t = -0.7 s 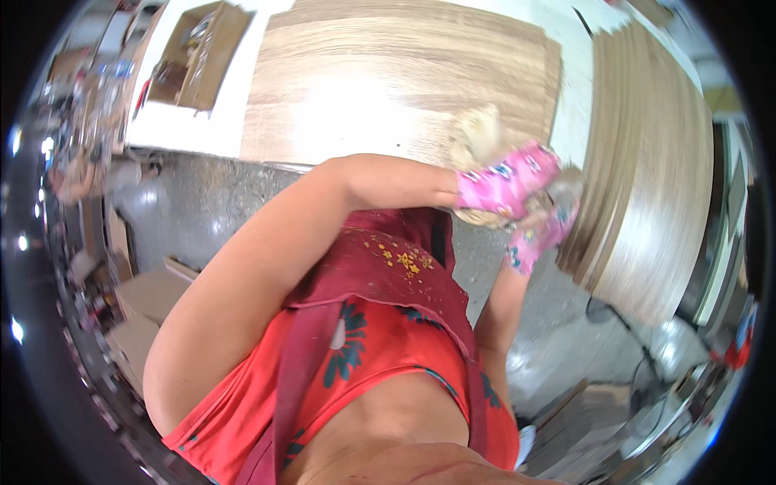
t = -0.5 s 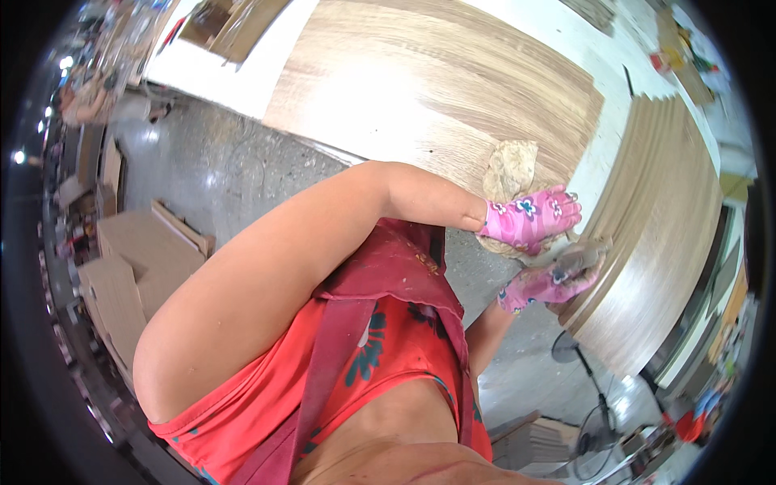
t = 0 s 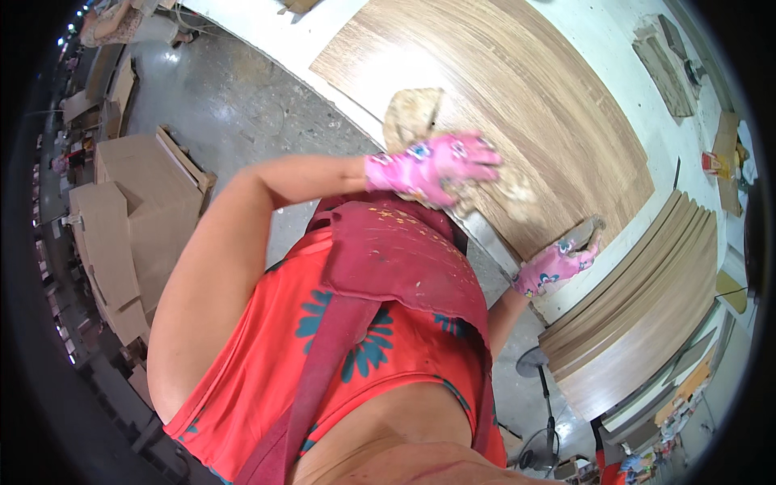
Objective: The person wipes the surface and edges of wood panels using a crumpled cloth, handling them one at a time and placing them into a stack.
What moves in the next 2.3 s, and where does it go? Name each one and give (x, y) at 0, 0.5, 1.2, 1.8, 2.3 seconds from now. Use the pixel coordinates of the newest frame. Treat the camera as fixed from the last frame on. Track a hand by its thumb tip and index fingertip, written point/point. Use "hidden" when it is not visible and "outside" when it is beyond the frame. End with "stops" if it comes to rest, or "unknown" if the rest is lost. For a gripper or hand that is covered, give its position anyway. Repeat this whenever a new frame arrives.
crumpled beige cloth: (436, 139) (275, 58) (386, 30) (339, 61) (301, 50)
small grey sanding block: (581, 234) (582, 236) (620, 205) (591, 222) (593, 223)
light oak wood panel: (491, 119) (491, 119) (501, 105) (475, 116) (465, 120)
left hand: (456, 194)/(497, 175) (281, 32)/(280, 19) (408, 9)/outside (351, 33)/(347, 13) (285, 42)/(277, 28)
right hand: (582, 236)/(599, 235) (582, 237)/(604, 241) (621, 201)/(633, 209) (597, 223)/(610, 230) (595, 228)/(610, 229)

